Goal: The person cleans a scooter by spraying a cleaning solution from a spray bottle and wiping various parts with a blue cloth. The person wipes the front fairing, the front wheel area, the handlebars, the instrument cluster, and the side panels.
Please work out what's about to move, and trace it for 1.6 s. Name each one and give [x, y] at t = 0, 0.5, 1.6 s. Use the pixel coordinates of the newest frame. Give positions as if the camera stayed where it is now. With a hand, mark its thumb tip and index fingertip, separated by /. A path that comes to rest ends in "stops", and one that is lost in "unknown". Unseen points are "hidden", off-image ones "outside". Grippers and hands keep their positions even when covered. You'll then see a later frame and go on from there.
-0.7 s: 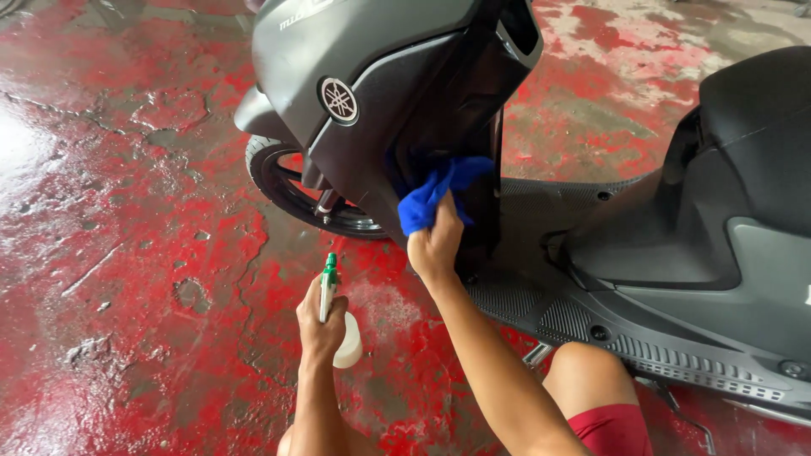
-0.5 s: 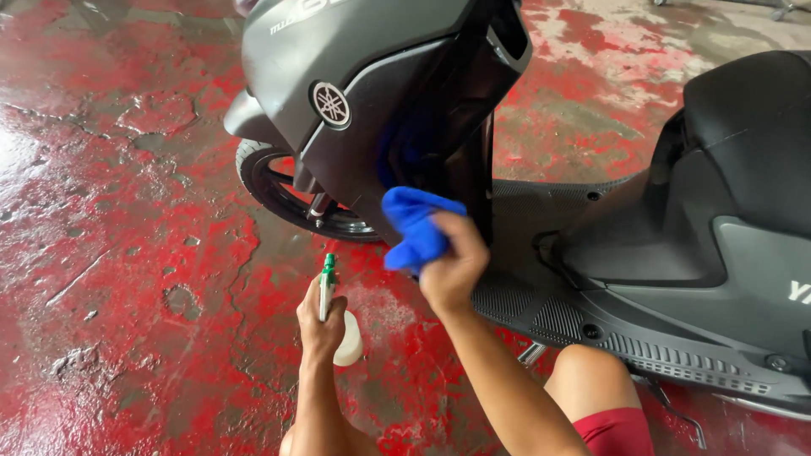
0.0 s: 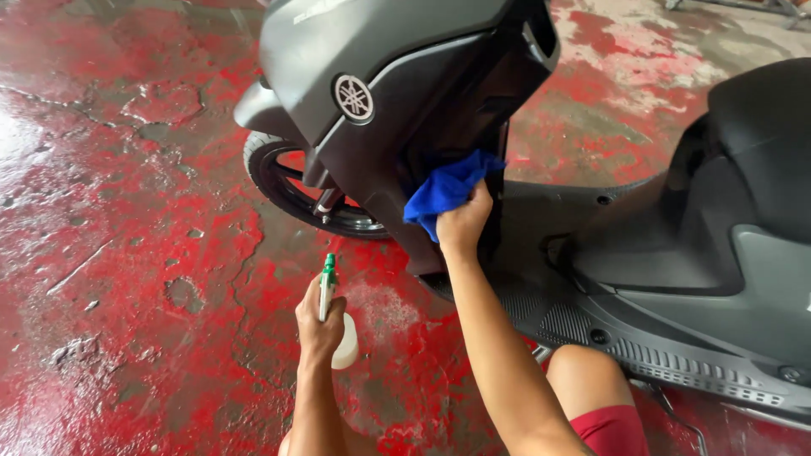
blue cloth: [446, 190] [456, 185] [485, 136]
right hand: [447, 172]/[452, 168] [469, 160]/[473, 154] [425, 155]/[448, 137]

